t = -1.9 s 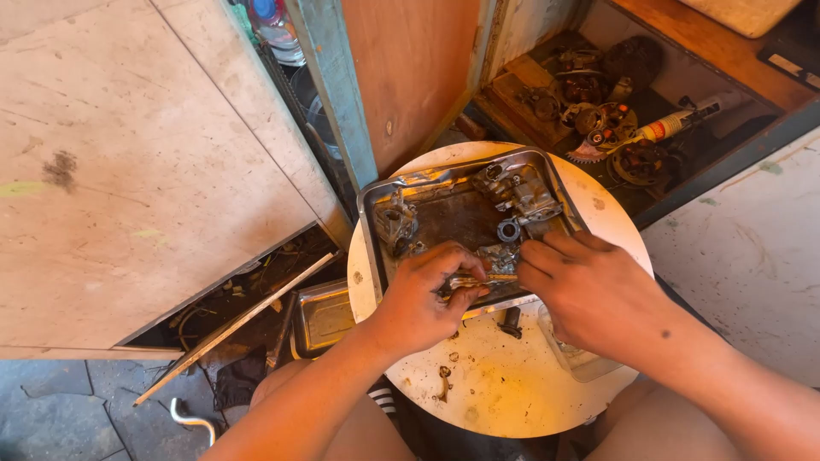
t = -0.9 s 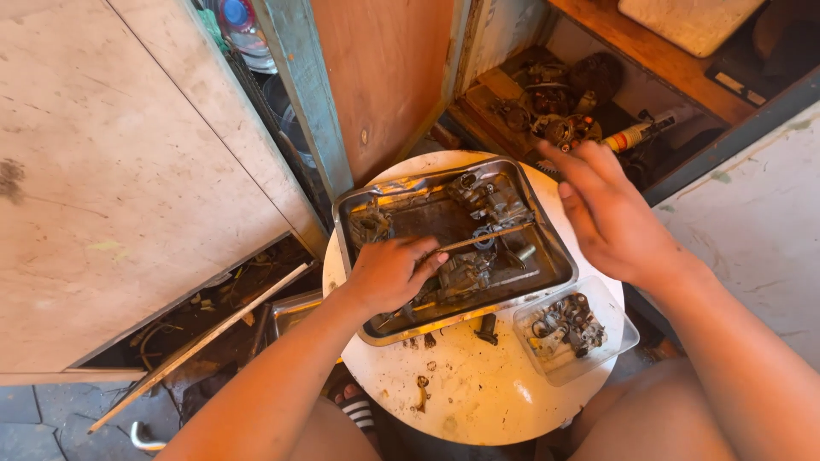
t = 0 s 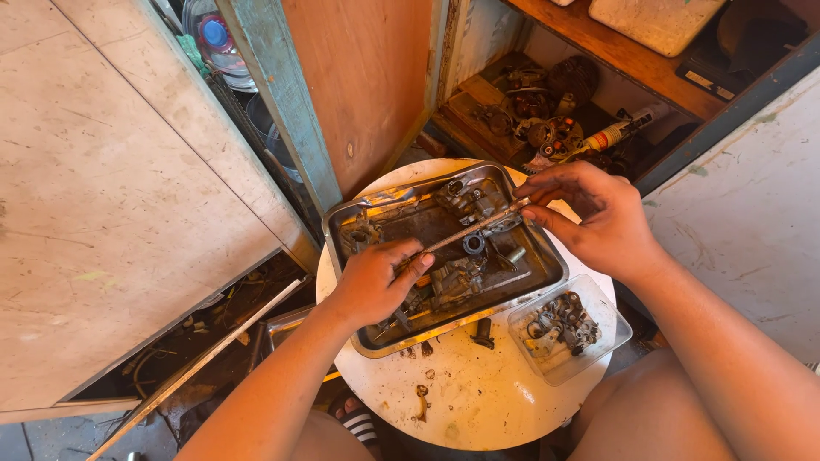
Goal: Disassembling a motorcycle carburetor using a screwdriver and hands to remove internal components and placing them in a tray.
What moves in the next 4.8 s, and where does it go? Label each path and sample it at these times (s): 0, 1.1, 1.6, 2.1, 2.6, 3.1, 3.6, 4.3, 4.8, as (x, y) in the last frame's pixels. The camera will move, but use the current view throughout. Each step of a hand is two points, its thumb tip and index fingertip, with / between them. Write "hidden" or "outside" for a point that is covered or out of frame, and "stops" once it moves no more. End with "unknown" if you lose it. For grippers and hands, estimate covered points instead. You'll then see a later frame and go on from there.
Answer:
long screwdriver with black and cream handle: (448, 239) (483, 261) (492, 277) (500, 279) (493, 351) (485, 361) (483, 370) (477, 368) (454, 233)
left hand: (427, 252)/(426, 253) (448, 296)/(444, 268) (462, 312)/(455, 282) (455, 307)/(451, 277) (452, 317)/(452, 286) (455, 337)/(452, 300) (457, 356)/(454, 317) (448, 351)/(439, 317) (440, 267)/(420, 249)
right hand: (526, 212)/(529, 184) (491, 273)/(491, 248) (466, 302)/(461, 284) (471, 295)/(465, 288) (472, 320)/(445, 282) (467, 330)/(450, 268) (471, 340)/(456, 276) (459, 335)/(458, 291) (449, 281)/(426, 238)

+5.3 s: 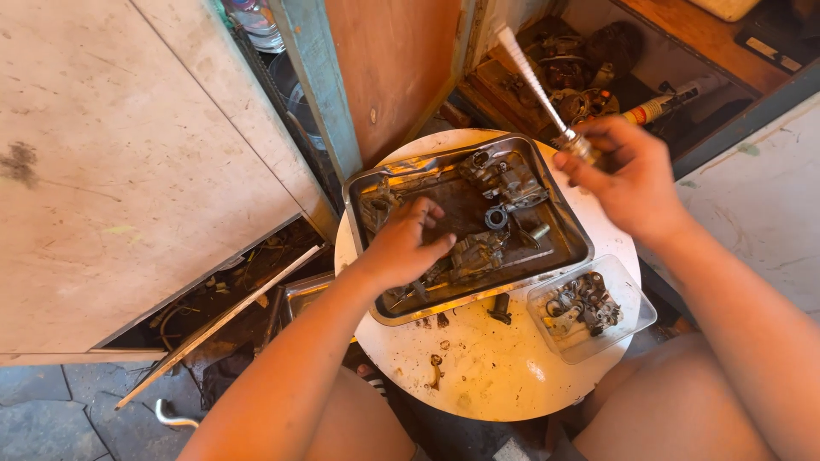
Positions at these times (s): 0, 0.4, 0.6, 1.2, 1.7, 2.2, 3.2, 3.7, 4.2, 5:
long screwdriver with black and cream handle: (559, 123) (620, 152) (603, 148) (631, 136) (618, 208) (615, 250) (535, 172) (500, 207) (502, 189) (541, 186)
grimy metal carburetor body: (475, 255) (483, 250) (488, 254) (417, 225) (426, 301) (437, 309) (404, 262) (430, 267) (467, 246) (467, 236)
left hand: (454, 239)/(442, 221) (493, 288)/(476, 226) (496, 279)/(487, 231) (443, 248)/(412, 206) (438, 327)/(430, 268) (451, 341)/(441, 274) (387, 229)/(427, 244) (415, 232)/(445, 262) (445, 290)/(443, 222) (457, 270)/(454, 217)
right hand: (558, 165)/(574, 140) (599, 130)/(628, 134) (599, 129)/(630, 145) (688, 114)/(691, 123) (676, 183)/(688, 143) (680, 242)/(688, 184) (565, 222)/(558, 187) (473, 276)/(460, 227) (479, 258)/(468, 221) (477, 256)/(513, 231)

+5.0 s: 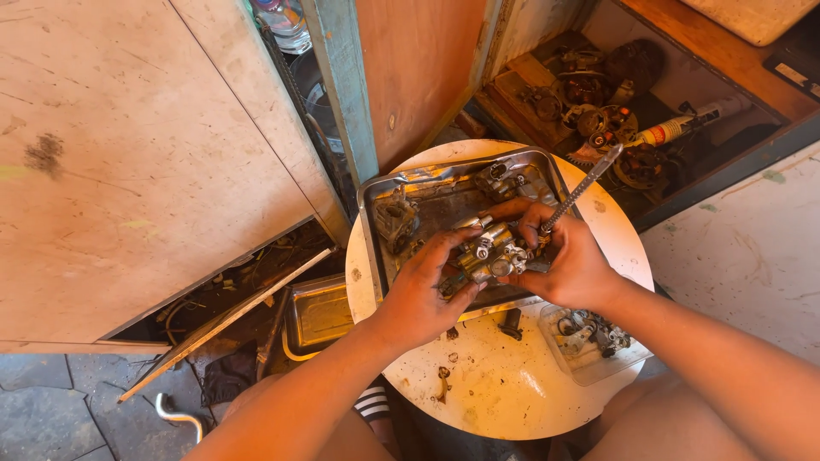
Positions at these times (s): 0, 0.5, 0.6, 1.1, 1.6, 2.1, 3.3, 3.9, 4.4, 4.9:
long screwdriver with black and cream handle: (565, 206) (520, 228) (528, 217) (669, 187) (620, 299) (607, 301) (580, 328) (545, 238) (527, 227) (527, 225)
grimy metal carburetor body: (488, 254) (459, 272) (451, 279) (439, 298) (453, 322) (450, 319) (463, 310) (496, 273) stops
left hand: (474, 286)/(474, 233) (496, 293)/(458, 241) (480, 299)/(456, 248) (464, 320)/(455, 273) (473, 351)/(470, 292) (469, 343)/(464, 291) (477, 336)/(470, 274) (514, 300)/(508, 267) (511, 285)/(501, 258) (510, 291)/(496, 255)
right hand: (494, 273)/(534, 250) (483, 298)/(504, 262) (492, 308)/(492, 255) (728, 207)/(731, 164) (693, 301)/(676, 258) (660, 308)/(648, 263) (581, 379)/(584, 306) (544, 253)/(566, 201) (543, 238)/(530, 211) (525, 237)/(557, 215)

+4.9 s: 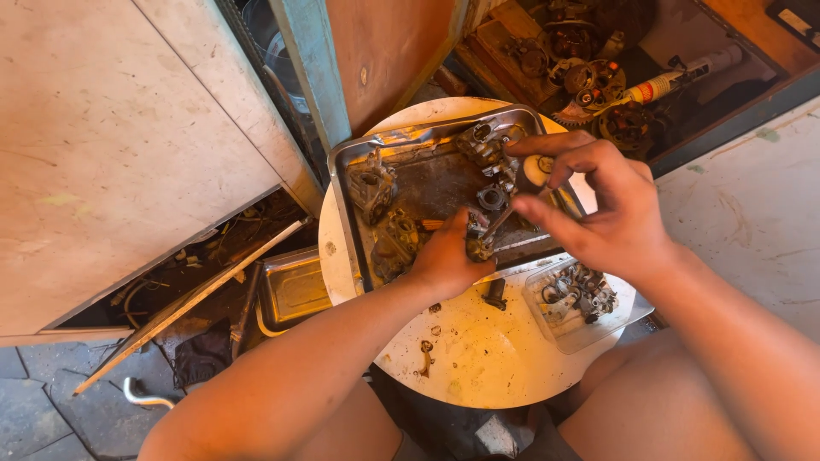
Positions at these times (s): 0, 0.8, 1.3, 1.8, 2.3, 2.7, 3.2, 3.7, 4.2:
long screwdriver with black and cream handle: (521, 193) (518, 201) (516, 193) (487, 205) (509, 194) (527, 194) (520, 191) (521, 194) (529, 191)
left hand: (496, 262)/(481, 224) (496, 264)/(464, 206) (496, 268)/(476, 215) (492, 267)/(477, 228) stops
right hand: (519, 207)/(558, 181) (548, 199)/(547, 170) (518, 195)/(543, 164) (492, 221)/(520, 186) (514, 191)/(527, 159) (555, 187)/(547, 169) (527, 204)/(540, 158) (524, 196)/(543, 163) (560, 191)/(560, 173)

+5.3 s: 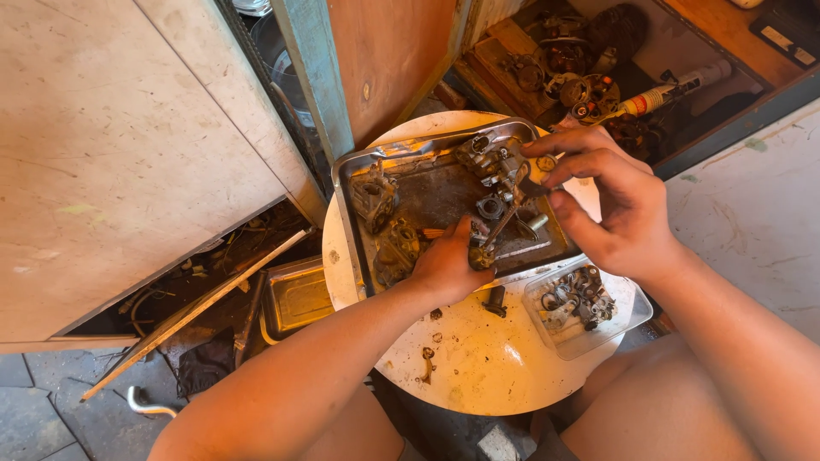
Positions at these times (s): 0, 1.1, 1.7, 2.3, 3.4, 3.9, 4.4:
long screwdriver with black and cream handle: (524, 192) (526, 193) (523, 193) (577, 233) (569, 235) stops
left hand: (495, 273)/(483, 236) (495, 273)/(483, 237) (495, 273)/(483, 236) (502, 270)/(475, 223) stops
right hand: (553, 188)/(550, 186) (561, 185)/(561, 179) (526, 200)/(548, 166) (491, 242)/(503, 244) stops

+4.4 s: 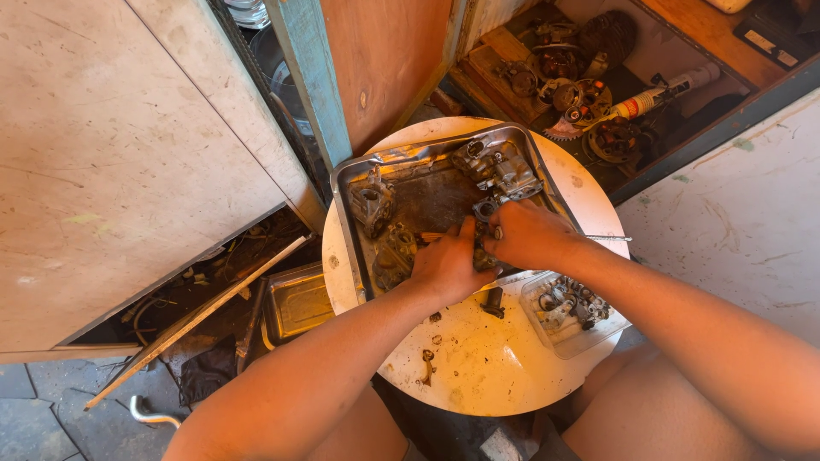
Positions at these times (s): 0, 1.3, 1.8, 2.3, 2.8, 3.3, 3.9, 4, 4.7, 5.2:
long screwdriver with black and cream handle: (557, 236) (545, 234) (543, 233) (551, 234) (550, 232) (528, 207) (533, 190) (552, 170) (548, 205) (548, 203)
left hand: (499, 272)/(471, 220) (499, 271)/(468, 219) (497, 269)/(467, 218) (498, 272)/(468, 220) (496, 270)/(468, 218) (498, 270)/(467, 228) (498, 277)/(472, 228) (500, 278)/(474, 236) stops
right hand: (484, 239)/(494, 241) (473, 236)/(494, 240) (478, 235)/(494, 239) (482, 242)/(487, 245) (482, 240)/(488, 242) (499, 217)/(501, 213) (538, 211)/(524, 182) (547, 179)/(547, 149) (547, 198)/(553, 160) (548, 194)/(554, 158)

